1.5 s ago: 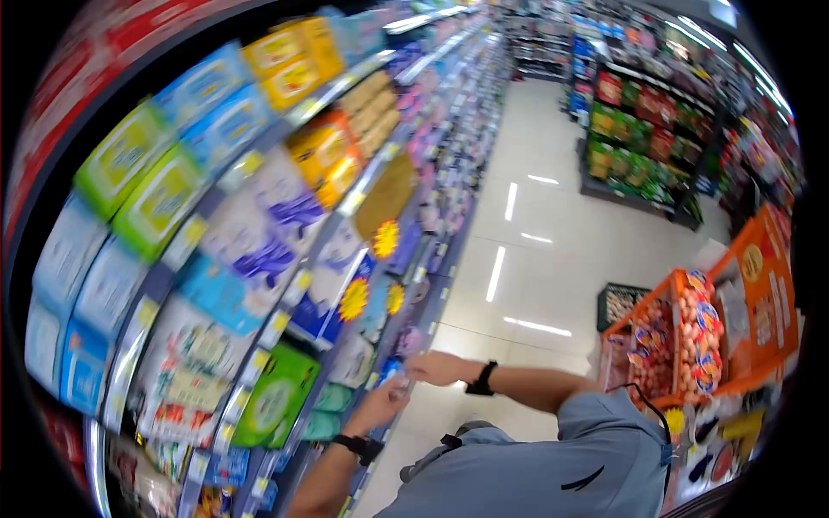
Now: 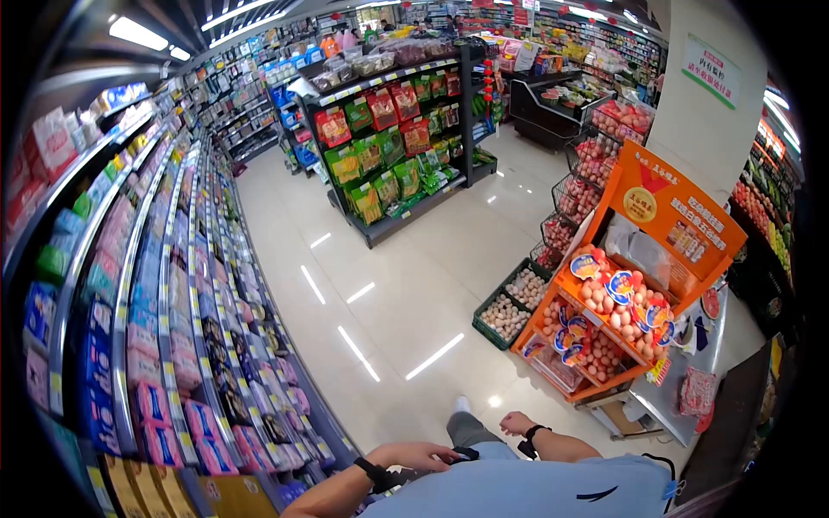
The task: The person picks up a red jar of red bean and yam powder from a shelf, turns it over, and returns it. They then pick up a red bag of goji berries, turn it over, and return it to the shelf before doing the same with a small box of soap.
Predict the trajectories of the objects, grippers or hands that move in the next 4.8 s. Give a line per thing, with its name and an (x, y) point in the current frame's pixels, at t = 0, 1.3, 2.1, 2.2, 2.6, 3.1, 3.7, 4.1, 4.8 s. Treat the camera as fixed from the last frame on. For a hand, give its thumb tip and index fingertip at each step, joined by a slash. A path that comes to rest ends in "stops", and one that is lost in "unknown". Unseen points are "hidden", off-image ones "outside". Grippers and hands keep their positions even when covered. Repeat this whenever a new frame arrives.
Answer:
left hand: (448, 467)/(459, 455) (377, 214)/(395, 221) (372, 157)/(379, 162) (372, 154)/(377, 159) (355, 138)/(359, 141) (332, 130)/(327, 129) (329, 133)/(330, 132) (325, 125)/(326, 128) (333, 127)/(335, 128)
right hand: (499, 421)/(500, 424) (449, 265)/(450, 271) (418, 201)/(422, 205) (412, 192)/(415, 196) (410, 189)/(412, 193) (386, 169)/(388, 171) (389, 168)/(390, 170) (374, 153)/(375, 155) (344, 133)/(346, 135)

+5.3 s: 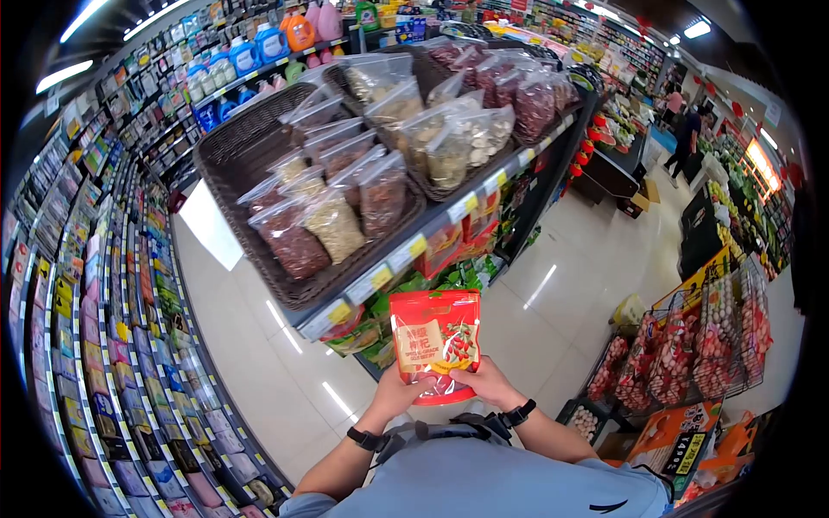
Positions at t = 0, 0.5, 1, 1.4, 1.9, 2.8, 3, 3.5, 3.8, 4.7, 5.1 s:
red bag of goji berries: (435, 344) (576, 325) (646, 319) (644, 317) (626, 305) (625, 312) (628, 311) (628, 309) (621, 308) (611, 299) (607, 310)
left hand: (433, 377)/(428, 356) (563, 365)/(555, 343) (614, 357)/(611, 317) (613, 350)/(611, 308) (589, 346)/(593, 336) (597, 351)/(608, 343) (597, 353)/(609, 340) (596, 347)/(596, 306) (583, 332)/(583, 319) (596, 340)/(585, 317) (583, 335)/(574, 327)
right hand: (451, 371)/(446, 356) (584, 353)/(573, 340) (639, 340)/(631, 332) (637, 338)/(627, 330) (625, 327)/(617, 316) (621, 324)/(606, 308) (624, 325)/(608, 310) (633, 326)/(615, 312) (629, 325)/(617, 311) (611, 340)/(606, 323) (610, 330)/(619, 305)

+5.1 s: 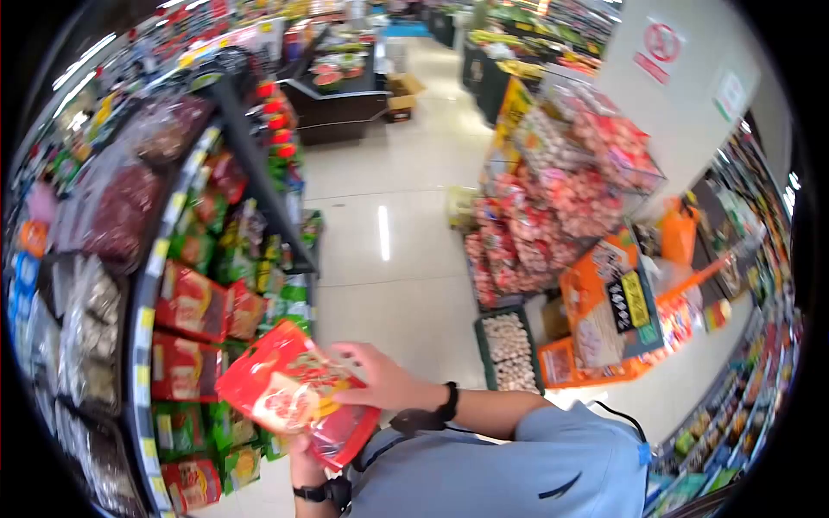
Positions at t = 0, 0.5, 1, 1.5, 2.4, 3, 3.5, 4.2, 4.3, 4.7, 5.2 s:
red bag of goji berries: (298, 394) (323, 391) (276, 438) (237, 497) (225, 480) (212, 492) (206, 490) (225, 472) (226, 479) (224, 490) (222, 503)
left hand: (304, 429)/(317, 392) (314, 414)/(303, 396) (265, 463)/(260, 450) (218, 509)/(215, 501) (206, 486)/(195, 480) (192, 496)/(194, 496) (185, 495)/(183, 490) (191, 500)/(178, 491) (184, 505)/(180, 489) (178, 501)/(169, 495) (178, 500)/(172, 495)
right hand: (341, 387)/(336, 343) (339, 404)/(329, 386) (275, 447)/(270, 437) (201, 487)/(205, 485) (187, 479)/(186, 473) (190, 489)/(192, 481) (182, 481)/(181, 477) (189, 468)/(180, 462) (189, 467)/(180, 460) (179, 445)/(177, 447) (180, 449)/(179, 447)

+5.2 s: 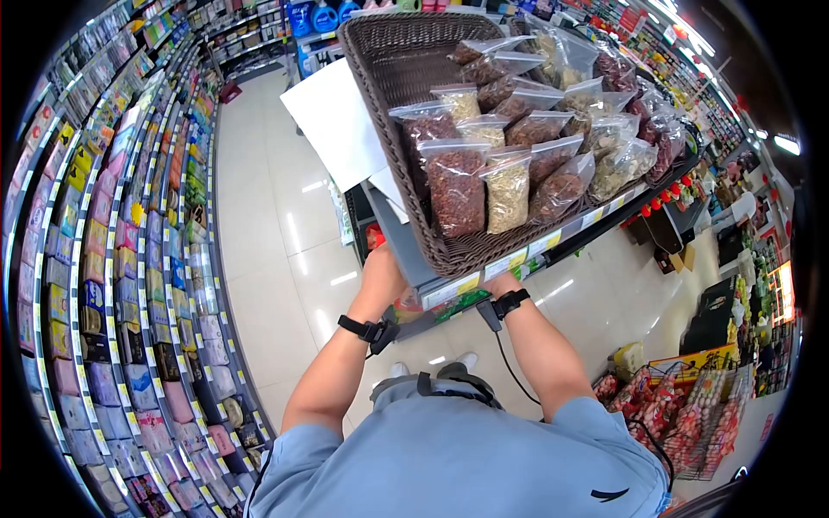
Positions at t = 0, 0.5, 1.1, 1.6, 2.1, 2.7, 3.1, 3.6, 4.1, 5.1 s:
red bag of goji berries: (404, 303) (408, 297) (413, 288) (413, 288) (413, 288) hidden hidden hidden hidden hidden
left hand: (407, 259)/(409, 248) (391, 284)/(394, 260) (423, 375)/(417, 360) (405, 471)/(401, 466) outside outside outside outside outside outside
right hand: (465, 244)/(457, 238) (494, 282)/(487, 277) (485, 321)/(483, 326) outside unknown

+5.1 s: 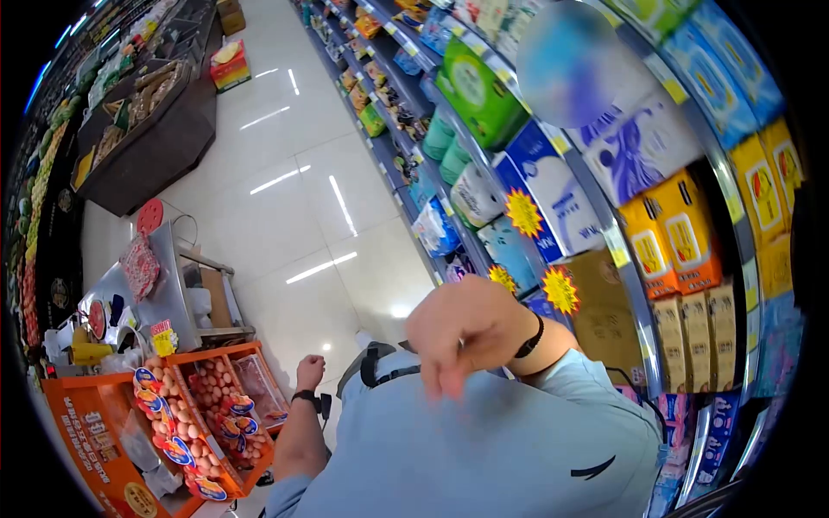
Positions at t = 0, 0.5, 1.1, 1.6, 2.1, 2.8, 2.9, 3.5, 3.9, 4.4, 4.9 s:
left hand: (321, 358)/(322, 355) (297, 297)/(298, 300) (244, 204)/(246, 207) (224, 162)/(225, 166) (249, 86)/(250, 89) (251, 58)/(252, 60) (251, 49)/(252, 51) (247, 44)/(248, 46) (263, 15)/(264, 17) outside outside
right hand: (444, 393)/(451, 376) (389, 221)/(394, 235) (315, 118)/(322, 122) (330, 104)/(332, 111) (327, 71)/(327, 75) outside outside outside outside outside outside

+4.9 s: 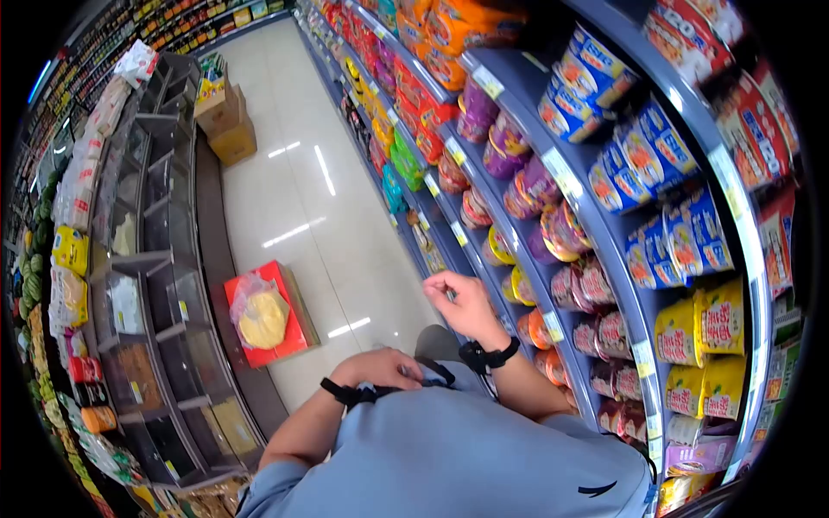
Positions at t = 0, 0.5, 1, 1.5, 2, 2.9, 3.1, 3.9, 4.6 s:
left hand: (417, 386)/(419, 378) (342, 253)/(346, 256) (286, 172)/(292, 180) (260, 113)/(266, 119) (299, 122)/(306, 134) (347, 310)/(350, 310) (366, 349)/(367, 346) outside outside
right hand: (431, 287)/(430, 281) (346, 159)/(347, 159) (286, 94)/(287, 95) (362, 135)/(362, 141) (369, 179)/(369, 184) (378, 375)/(379, 372) (361, 388)/(359, 385) (351, 495)/(350, 493) outside

